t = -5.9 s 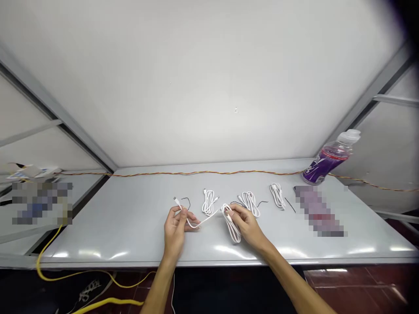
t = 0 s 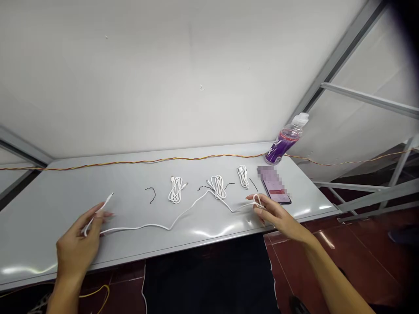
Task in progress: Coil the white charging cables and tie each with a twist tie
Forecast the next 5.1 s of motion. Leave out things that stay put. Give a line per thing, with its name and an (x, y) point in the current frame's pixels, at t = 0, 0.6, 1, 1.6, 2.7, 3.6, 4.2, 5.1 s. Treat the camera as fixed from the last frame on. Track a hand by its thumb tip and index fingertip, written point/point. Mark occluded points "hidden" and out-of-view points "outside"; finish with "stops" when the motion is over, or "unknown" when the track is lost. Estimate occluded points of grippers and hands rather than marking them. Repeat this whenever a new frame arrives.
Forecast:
white charging cable: (187, 212) (187, 235) (184, 230) (191, 244) (187, 239) (193, 233) (210, 209) (197, 220)
left hand: (104, 213)/(102, 204) (105, 214)/(104, 205) (107, 214)/(106, 205) (112, 213)/(110, 203) (132, 203)/(129, 196) (152, 198)/(153, 189) (175, 202)/(180, 195) (184, 201)/(193, 192)
right hand: (255, 208)/(248, 200) (235, 202)/(232, 205) (219, 216)/(219, 203) (223, 207)/(225, 215) (197, 244)/(195, 232) (196, 242)/(199, 238) (203, 208)/(204, 202) (186, 227)/(183, 226)

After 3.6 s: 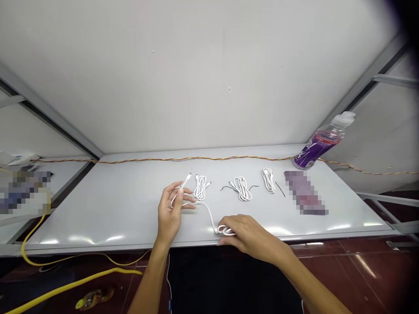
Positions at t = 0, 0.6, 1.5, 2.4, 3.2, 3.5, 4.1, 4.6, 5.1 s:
white charging cable: (219, 229) (236, 208) (224, 216) (243, 205) (236, 207) (233, 207) (203, 201) (170, 196) (199, 195)
black twist tie: (181, 188) (181, 188) (181, 188) (181, 188) (181, 188) (181, 188) (181, 188) (181, 192) (202, 190)
left hand: (183, 191)/(183, 183) (203, 197)/(206, 191) (212, 197)/(219, 189) (234, 212)/(239, 200) (239, 222)/(248, 212) (228, 221)/(239, 216) (197, 211)/(204, 195) (168, 204)/(171, 192) (198, 198)/(204, 186)
right hand: (222, 238)/(223, 235) (229, 205)/(229, 200) (213, 222)/(209, 221) (237, 196)/(239, 207) (234, 196)/(226, 197) (226, 205)/(226, 206) (209, 183)/(207, 176) (181, 186)/(181, 188) (206, 189)/(206, 190)

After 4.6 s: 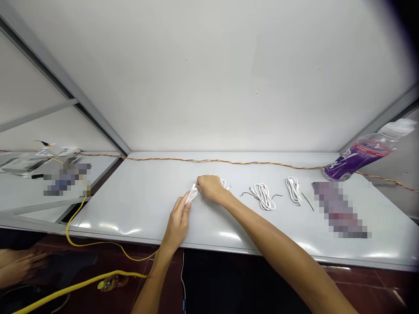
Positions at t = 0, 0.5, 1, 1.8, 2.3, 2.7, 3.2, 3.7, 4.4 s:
white charging cable: (191, 195) (220, 197) (226, 205) (239, 216) (234, 210) (232, 204) (235, 205) (228, 197) (228, 196)
black twist tie: (200, 192) (225, 193) (229, 200) (238, 213) (236, 217) (237, 211) (238, 211) (233, 203) (233, 200)
left hand: (190, 203)/(192, 192) (219, 201)/(225, 189) (229, 209)/(234, 212) (237, 216)/(244, 216) (233, 211)/(236, 220) (231, 207)/(235, 213) (232, 206)/(237, 203) (230, 198)/(233, 203) (230, 196)/(235, 200)
right hand: (201, 186)/(200, 188) (227, 193)/(227, 193) (229, 198)/(229, 200) (240, 206)/(236, 208) (243, 209)/(236, 206) (244, 211)/(236, 212) (244, 215)/(236, 214) (235, 208)/(232, 199) (236, 204)/(233, 199)

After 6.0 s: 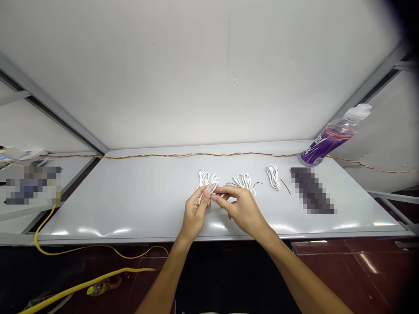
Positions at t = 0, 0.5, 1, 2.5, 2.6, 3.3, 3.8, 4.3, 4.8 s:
white charging cable: (209, 189) (211, 191) (216, 200) (216, 208) (216, 208) (218, 205) (218, 205) (213, 204) (213, 205)
black twist tie: (213, 193) (214, 195) hidden (218, 208) (218, 209) (219, 200) (218, 201) stops
left hand: (210, 192)/(216, 188) (211, 193)/(217, 189) (212, 201)/(219, 198) (218, 208)/(222, 206) (217, 209)/(222, 207) (208, 202)/(212, 189) (217, 206)/(217, 202) (215, 205)/(213, 197) (214, 202)/(217, 196)
right hand: (213, 195)/(211, 193) (215, 198)/(213, 199) (219, 205)/(214, 208) (225, 210)/(217, 213) (225, 210)/(219, 215) (225, 203)/(221, 205) (222, 208)/(221, 214) (224, 206)/(217, 202) (223, 203)/(219, 205)

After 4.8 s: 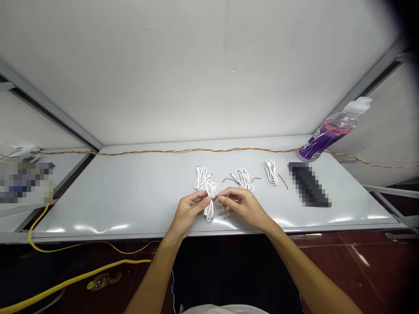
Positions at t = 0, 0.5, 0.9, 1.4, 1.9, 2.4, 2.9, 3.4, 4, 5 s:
left hand: (211, 198)/(214, 192) (211, 196)/(212, 191) (214, 199)/(217, 193) (219, 203)/(216, 189) (218, 202)/(219, 198) (215, 197)/(215, 194) stops
right hand: (220, 198)/(216, 200) (220, 198)/(215, 191) (219, 196)/(220, 199) (222, 194)/(220, 197) (222, 194)/(221, 197) (220, 199)/(216, 194) (220, 199)/(216, 199) stops

